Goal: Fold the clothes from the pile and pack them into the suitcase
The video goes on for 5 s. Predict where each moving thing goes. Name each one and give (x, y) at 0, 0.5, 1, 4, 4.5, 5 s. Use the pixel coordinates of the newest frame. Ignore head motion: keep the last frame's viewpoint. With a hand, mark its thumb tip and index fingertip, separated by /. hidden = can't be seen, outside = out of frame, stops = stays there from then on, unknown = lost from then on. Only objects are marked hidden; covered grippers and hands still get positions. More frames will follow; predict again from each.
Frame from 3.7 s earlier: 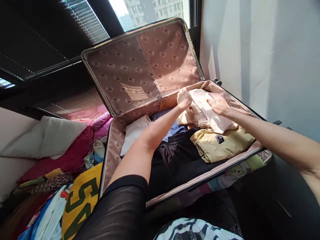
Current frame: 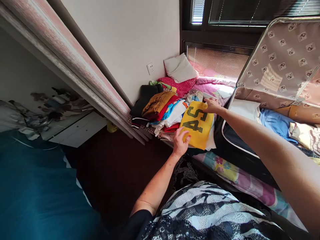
yellow number 54 jersey: (197, 124) (196, 126) (196, 126) (290, 127) stops
white folded garment: (211, 140) (211, 140) (211, 140) (200, 127) stops
left hand: (191, 137)/(189, 133) (184, 137)/(181, 136) (190, 135)/(185, 132) (202, 144)/(201, 133) (191, 137)/(191, 125) (195, 139)/(187, 126)

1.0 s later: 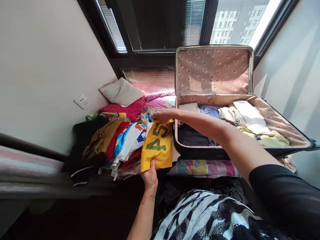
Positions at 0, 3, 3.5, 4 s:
yellow number 54 jersey: (158, 144) (218, 113) stops
white folded garment: (175, 153) (160, 143) stops
left hand: (154, 157)/(148, 156) (169, 159)/(163, 148) (157, 158)/(151, 146) (162, 157)/(148, 149)

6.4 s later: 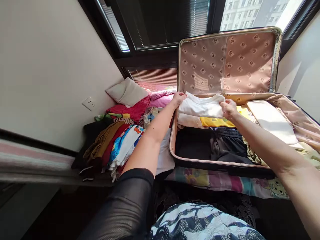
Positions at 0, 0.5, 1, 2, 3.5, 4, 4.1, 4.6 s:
white folded garment: (202, 106) (198, 115) (197, 116) (194, 128) stops
left hand: (188, 87)/(183, 89) (203, 121)/(198, 114) (154, 133)/(152, 130) (159, 174)/(159, 173) (167, 165)/(166, 168) (171, 175)/(168, 176) (167, 183)/(162, 183) (107, 155)/(99, 146)

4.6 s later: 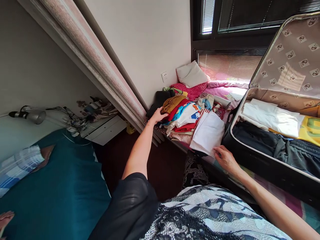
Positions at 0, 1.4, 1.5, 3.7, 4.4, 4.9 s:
mustard patterned garment: (173, 103) (216, 85) (240, 104) (244, 135) stops
red ribbed garment: (178, 109) (178, 109) (178, 109) (176, 103) (174, 106) (172, 98)
left hand: (168, 115)/(165, 108) (209, 81)/(213, 77) (222, 93)/(229, 89) (174, 116)/(172, 105) (170, 115)/(172, 105) (163, 103)/(170, 99)
right hand: (214, 153)/(210, 151) (246, 107)/(221, 109) (273, 104)/(246, 103) (193, 118)/(195, 116) (185, 112)/(188, 112) (189, 105)/(190, 106)

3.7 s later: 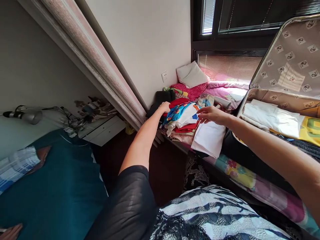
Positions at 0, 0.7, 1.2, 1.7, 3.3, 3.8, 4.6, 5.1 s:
red ribbed garment: (177, 103) (176, 106) (174, 98) (223, 95) outside (276, 156) stops
left hand: (174, 116)/(172, 105) (171, 115)/(172, 105) (164, 103)/(171, 99) (202, 97)/(217, 94) (274, 149)/(286, 145) (177, 121)/(174, 112) (175, 109)/(175, 108) (182, 113)/(180, 109)
right hand: (194, 119)/(196, 116) (186, 113)/(189, 112) (190, 105)/(191, 106) (230, 92)/(228, 89) unknown

